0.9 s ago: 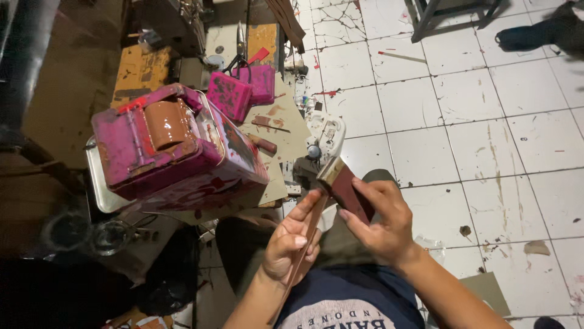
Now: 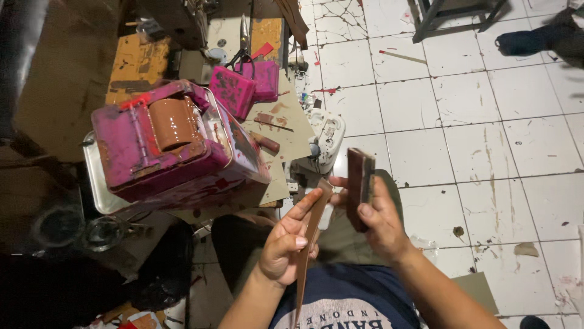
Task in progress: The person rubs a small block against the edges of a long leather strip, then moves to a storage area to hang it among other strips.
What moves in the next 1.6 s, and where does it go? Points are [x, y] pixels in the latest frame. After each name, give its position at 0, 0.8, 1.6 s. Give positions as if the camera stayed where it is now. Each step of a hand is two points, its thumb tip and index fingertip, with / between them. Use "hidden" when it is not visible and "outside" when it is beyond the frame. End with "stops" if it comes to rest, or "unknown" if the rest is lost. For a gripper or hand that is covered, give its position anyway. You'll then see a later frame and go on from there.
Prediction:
dark red sanding block: [359, 187] [357, 168] [342, 211]
left hand: [304, 243]/[320, 193] [305, 257]/[321, 198] [318, 246]/[331, 194]
right hand: [362, 208]/[352, 179] [349, 192]/[365, 156] [345, 243]/[358, 205]

